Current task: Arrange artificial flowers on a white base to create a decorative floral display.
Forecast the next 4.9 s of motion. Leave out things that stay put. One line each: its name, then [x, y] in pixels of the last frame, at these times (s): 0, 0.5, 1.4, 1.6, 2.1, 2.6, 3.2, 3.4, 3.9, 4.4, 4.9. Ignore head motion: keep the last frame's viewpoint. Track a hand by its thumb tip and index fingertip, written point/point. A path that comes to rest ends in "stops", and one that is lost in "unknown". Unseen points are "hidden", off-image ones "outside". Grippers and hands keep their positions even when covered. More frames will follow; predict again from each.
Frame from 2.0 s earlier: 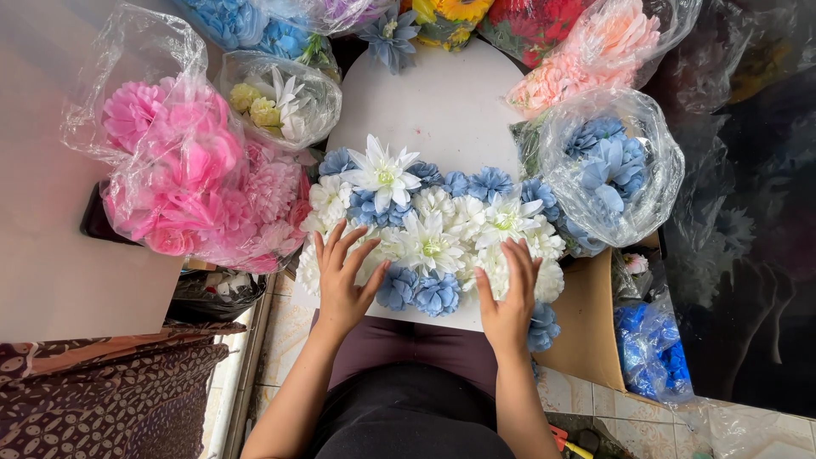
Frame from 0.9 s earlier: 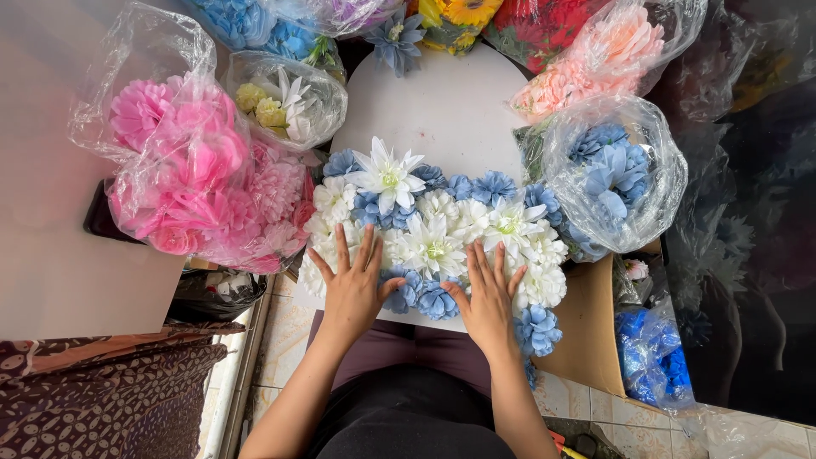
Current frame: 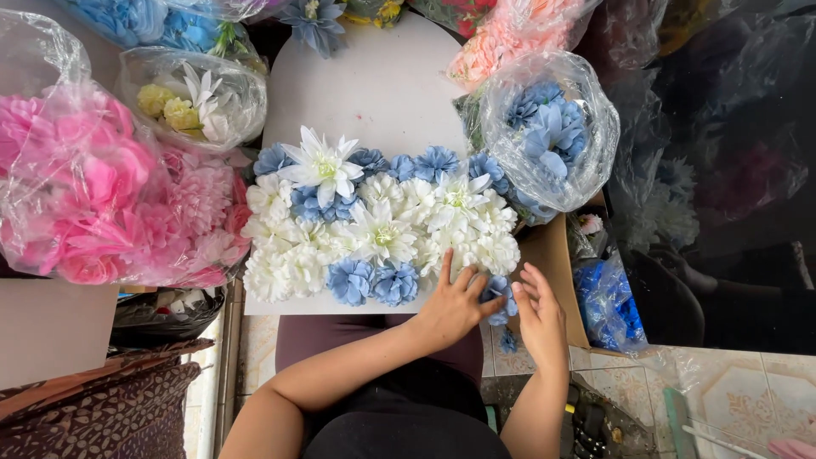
blue fabric flower: [498, 300] [499, 299] [408, 237] [413, 237] [428, 243] [427, 240] [424, 238] [426, 239] [424, 246] stops
white carnation: [498, 255] [498, 255] [498, 255] [498, 255] [512, 278] [497, 287] [493, 288] [494, 288] [496, 298] stops
left hand: [489, 303]/[501, 298] [491, 306]/[493, 304] [407, 254]/[405, 244] [411, 256]/[411, 244] [423, 259]/[421, 251] [423, 259]/[420, 250] [415, 258]/[415, 256] [418, 255]/[417, 256] [377, 263]/[380, 248] [313, 263]/[299, 245] [269, 179]/[273, 165]
right hand: [514, 286]/[524, 264] [499, 282]/[512, 264] [432, 266]/[423, 272] [433, 265]/[422, 272] [516, 289]/[510, 290] [499, 301]/[490, 298] [492, 293]/[494, 294] [490, 287]/[489, 286] [430, 278]/[428, 270] [365, 297]/[364, 278] [322, 251]/[318, 232]

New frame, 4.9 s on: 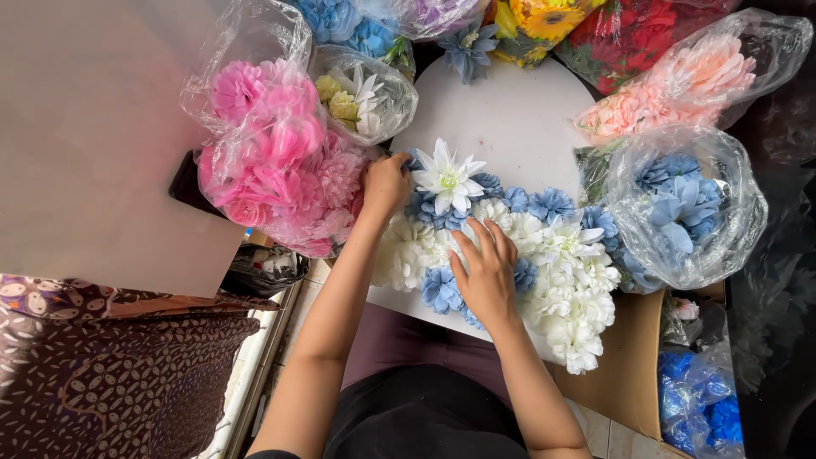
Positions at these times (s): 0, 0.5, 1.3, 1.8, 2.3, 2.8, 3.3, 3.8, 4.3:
blue fabric flower: [411, 162] [407, 159] [415, 162] [436, 218] [450, 248] stops
white carnation: hidden hidden [447, 253] [481, 242] [541, 229] [481, 217] [403, 142] [408, 148] hidden
left hand: [404, 172]/[410, 160] [396, 166]/[406, 161] [408, 163]/[406, 157] [427, 218]/[425, 213] [441, 251]/[442, 242] [468, 252]/[489, 217] [408, 162]/[403, 148] [407, 166]/[403, 159] [453, 152]/[453, 135]
right hand: [449, 251]/[452, 233] [450, 256]/[457, 248] [459, 260]/[461, 255] [493, 245]/[489, 243] [554, 233]/[554, 231] [493, 225]/[496, 226] [509, 190]/[520, 173] [597, 224]/[604, 213] [626, 256]/[624, 241]

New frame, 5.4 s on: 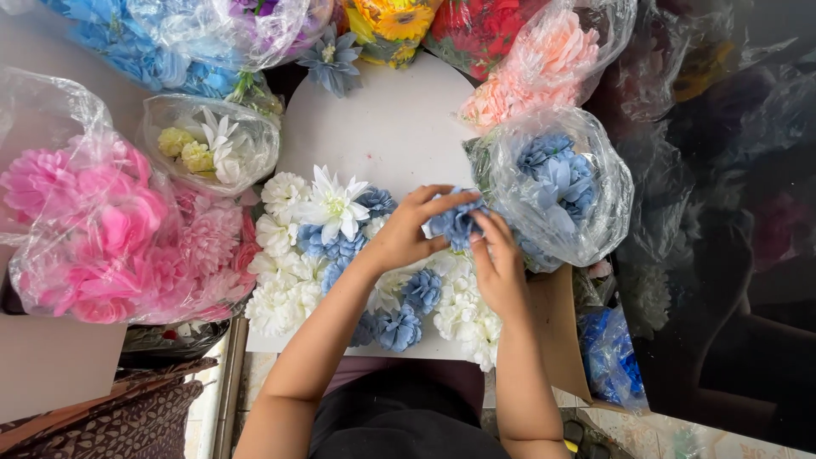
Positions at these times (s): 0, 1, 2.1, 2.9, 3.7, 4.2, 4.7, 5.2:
blue fabric flower: [456, 219] [415, 227] [425, 232] hidden [417, 239] stops
left hand: [449, 238]/[472, 194] [419, 247]/[409, 237] [421, 257]/[419, 246] [470, 253]/[467, 243] [383, 222]/[385, 211] [421, 262]/[417, 245] [408, 242]/[409, 240] [406, 237]/[411, 234]
right hand: [478, 233]/[461, 212] [503, 230]/[497, 228] [515, 219]/[516, 218] [511, 223]/[508, 218] [514, 251]/[503, 226] [439, 263]/[443, 241] [468, 245]/[475, 243] [459, 245]/[468, 247]

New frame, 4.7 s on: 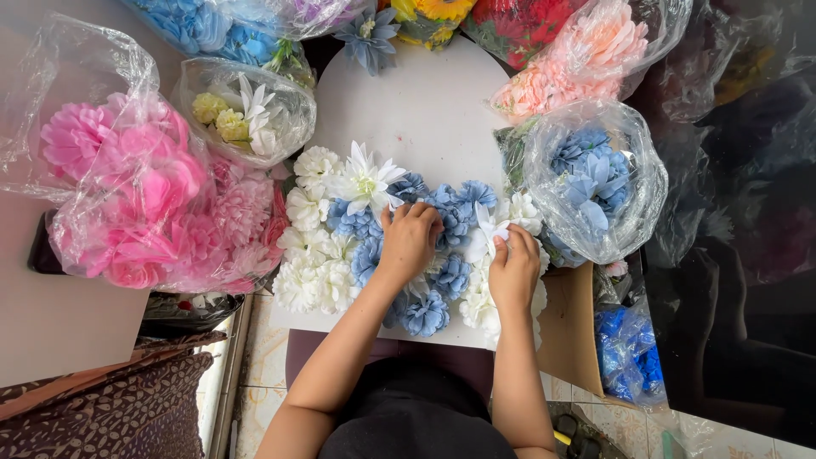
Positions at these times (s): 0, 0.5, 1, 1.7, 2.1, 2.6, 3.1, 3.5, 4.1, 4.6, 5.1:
blue fabric flower: [344, 218] [344, 218] [344, 218] [343, 222] [342, 224] [347, 224] [334, 202] [388, 191] [400, 195] [417, 210] [418, 213]
white carnation: [417, 216] [417, 216] [417, 216] [417, 216] [417, 216] [417, 216] [417, 216] [421, 225] [445, 214] [531, 207] [517, 208]
left hand: [436, 230]/[437, 228] [432, 225]/[439, 222] [443, 234]/[448, 228] [385, 197]/[395, 190] [355, 227]/[342, 216] [348, 223]/[348, 220] [324, 207]/[324, 204] [381, 193]/[377, 192] [391, 197]/[389, 198] [416, 215]/[414, 214] [416, 221]/[415, 219]
right hand: [496, 238]/[503, 237] [488, 238]/[497, 240] [485, 238]/[496, 240] [461, 242]/[462, 229] [423, 243]/[423, 231] [401, 248]/[403, 238] [415, 245]/[409, 233] [422, 233]/[429, 212] [460, 212]/[462, 217] [541, 219]/[541, 219] [529, 216]/[530, 218]

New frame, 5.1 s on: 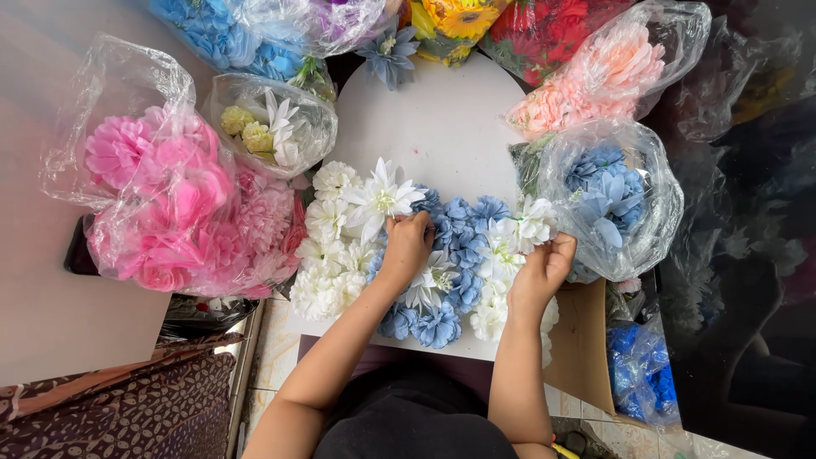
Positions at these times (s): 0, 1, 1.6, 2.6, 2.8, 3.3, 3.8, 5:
left hand: [431, 233]/[430, 231] [372, 232]/[356, 230] [408, 261]/[408, 246] [415, 296]/[421, 278] [415, 293]/[422, 279] [407, 287]/[411, 261] [367, 255]/[367, 248] [447, 261]/[447, 252]
right hand: [546, 233]/[546, 234] [474, 251]/[469, 241] [424, 278]/[424, 281] [424, 292]/[427, 279] [424, 291]/[428, 279] [435, 290]/[438, 270] [520, 267]/[516, 250] [505, 255]/[504, 248]

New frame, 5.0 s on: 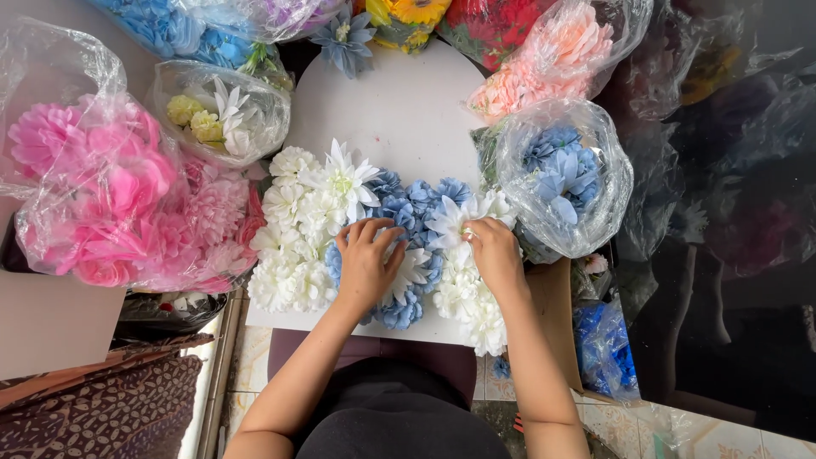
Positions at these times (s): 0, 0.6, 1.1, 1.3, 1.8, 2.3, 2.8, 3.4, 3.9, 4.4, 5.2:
white pointed-petal flower: [343, 182] [345, 181] [350, 164] [345, 168] [339, 172] [333, 182] stops
blue fabric flower: [399, 310] [399, 310] [399, 310] [399, 310] [399, 310] [399, 310] [399, 310] [402, 305] [416, 301] [404, 311] [398, 311]
left hand: [404, 243]/[404, 234] [343, 196]/[340, 157] [342, 178]/[337, 163] [343, 182]/[333, 170] [345, 187]/[332, 175] [333, 189]/[336, 172] [269, 254]/[268, 248] [333, 265]/[332, 264] [351, 277]/[331, 268] [352, 294]/[332, 272] [362, 305]/[319, 257]
right hand: [465, 236]/[464, 228] [496, 241]/[493, 225] [439, 245]/[431, 236] [437, 242]/[429, 232] [443, 239]/[434, 229] [464, 256]/[456, 242] [482, 288]/[485, 271] [400, 311]/[424, 300] [424, 298]/[432, 311] [409, 307]/[420, 318] [406, 300]/[422, 297]

